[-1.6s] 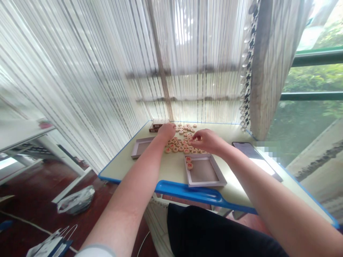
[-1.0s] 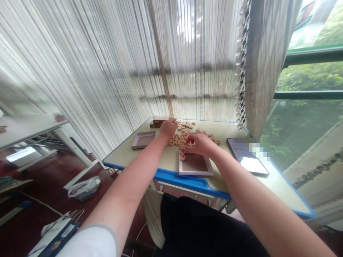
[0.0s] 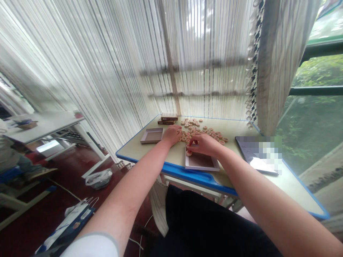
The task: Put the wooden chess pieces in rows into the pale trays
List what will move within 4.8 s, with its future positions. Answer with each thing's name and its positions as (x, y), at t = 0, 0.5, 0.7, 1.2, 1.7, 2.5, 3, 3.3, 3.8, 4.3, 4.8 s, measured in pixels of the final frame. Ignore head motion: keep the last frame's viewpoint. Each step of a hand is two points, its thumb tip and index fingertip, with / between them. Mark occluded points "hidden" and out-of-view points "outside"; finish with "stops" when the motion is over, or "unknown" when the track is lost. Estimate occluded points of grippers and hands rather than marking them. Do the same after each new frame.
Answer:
round wooden chess piece: hidden hidden hidden hidden (179, 131) (193, 130) (196, 150) (195, 152) (195, 152) (190, 152) (190, 152)
left hand: (180, 131)/(181, 128) (177, 131)/(181, 130) (179, 131)/(182, 130) (181, 132)/(183, 132) (180, 132)/(182, 127) (193, 133)/(191, 130) (183, 128)/(183, 126) (181, 128)/(183, 125) (179, 127)/(180, 124) (179, 128)/(181, 126) (180, 128)/(182, 127)
right hand: (189, 147)/(191, 146) (189, 147)/(190, 145) (189, 147)/(189, 145) (189, 147)/(189, 145) (192, 142)/(192, 141) (193, 135)/(193, 130) (196, 151)/(197, 149) (197, 154)/(197, 151) (197, 155)/(197, 150) (192, 153)/(193, 150) (190, 154)/(190, 151)

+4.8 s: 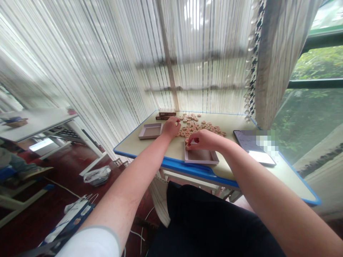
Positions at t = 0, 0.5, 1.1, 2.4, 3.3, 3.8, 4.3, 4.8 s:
round wooden chess piece: hidden hidden hidden hidden (201, 130) (201, 144) (200, 150) (200, 149)
left hand: (179, 123)/(180, 122) (177, 122)/(178, 120) (183, 122)/(183, 121) (181, 123)/(181, 121) (181, 126)/(182, 122) (180, 126)/(182, 122) (185, 135)/(185, 139) (187, 137)/(185, 141)
right hand: (189, 148)/(189, 145) (189, 148)/(187, 145) (214, 125)/(213, 121) (195, 126)/(194, 127) (200, 130)/(201, 129) (203, 144)/(200, 141) (201, 151)/(198, 147) (200, 148)/(201, 147)

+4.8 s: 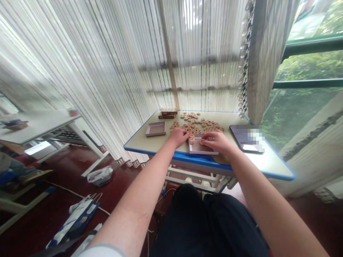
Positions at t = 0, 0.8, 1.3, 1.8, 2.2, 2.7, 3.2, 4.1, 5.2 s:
round wooden chess piece: (202, 142) (200, 142) (198, 145) (196, 147) (194, 147) stops
right hand: (202, 141)/(203, 140) (202, 141)/(203, 141) (199, 145)/(200, 144) (198, 146)/(199, 145) (195, 146)/(194, 145) (195, 146)/(192, 145) (194, 146)/(193, 145) (209, 117)/(207, 116) (208, 125)/(206, 123)

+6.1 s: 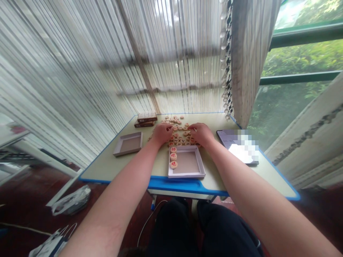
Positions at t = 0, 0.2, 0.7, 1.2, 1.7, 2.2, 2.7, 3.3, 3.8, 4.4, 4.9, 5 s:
round wooden chess piece: hidden hidden hidden hidden hidden hidden (201, 132) (186, 132) (184, 151) (183, 156) (174, 160) (174, 161)
left hand: (173, 127)/(173, 132) (173, 128)/(172, 132) (170, 135)/(174, 135) (162, 135)/(167, 131) (163, 132)/(167, 125) (164, 131)/(167, 126) (164, 130)/(168, 125) (165, 130)/(168, 126) (166, 130)/(169, 128) (159, 132)/(162, 128) (154, 131)/(155, 125) (153, 131)/(154, 125)
right hand: (192, 129)/(187, 129) (195, 129)/(191, 127) (195, 141)/(193, 141) (206, 132)/(202, 126) (212, 128)/(208, 121) (205, 134)/(202, 129) (200, 134)/(201, 133) (185, 138)/(183, 131) (184, 158)/(184, 151) (184, 163)/(186, 158) (174, 169)/(175, 164) (173, 168)/(175, 163)

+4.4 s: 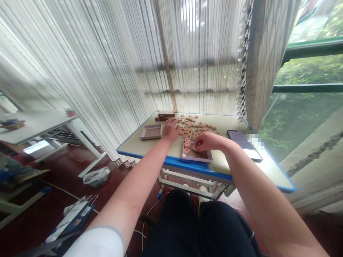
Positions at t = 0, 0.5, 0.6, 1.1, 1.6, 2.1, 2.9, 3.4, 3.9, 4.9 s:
round wooden chess piece: (194, 148) (186, 148) stops
round wooden chess piece: hidden hidden hidden hidden hidden hidden hidden hidden (211, 132) (202, 130)
left hand: (178, 124)/(180, 121) (173, 124)/(175, 119) (173, 123)/(174, 119) (172, 123)/(174, 121) (173, 123)/(175, 124) (173, 123)/(175, 124) (179, 130)/(179, 130) stops
right hand: (196, 150)/(198, 147) (188, 152)/(189, 149) (187, 151)/(188, 149) (187, 150)/(186, 148) (187, 150)/(187, 148) (188, 150)/(187, 149) (212, 130)/(212, 127) (215, 130)/(214, 129) (209, 130)/(212, 130) (203, 130)/(204, 130)

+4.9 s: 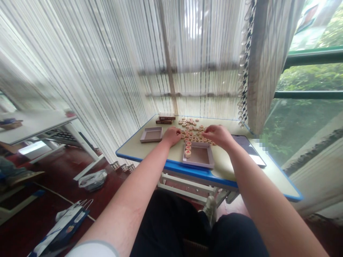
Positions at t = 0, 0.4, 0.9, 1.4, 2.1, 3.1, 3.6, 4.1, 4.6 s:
round wooden chess piece: (203, 134) (197, 151) (197, 156) (194, 159) (192, 158) (189, 159) stops
left hand: (180, 134)/(180, 135) (179, 134)/(180, 133) (181, 136)/(181, 133) (181, 136)/(181, 135) (184, 139)/(187, 141) (183, 137)/(184, 139) (183, 137)/(184, 140) (183, 137)/(184, 140) (184, 137)/(186, 138)
right hand: (204, 134)/(206, 134) (197, 150)/(198, 149) (197, 152)/(196, 150) (195, 157)/(195, 156) (195, 160)/(194, 158) (193, 161)/(191, 159) (191, 161)/(193, 159) (196, 150)/(196, 148) (203, 145)/(199, 143)

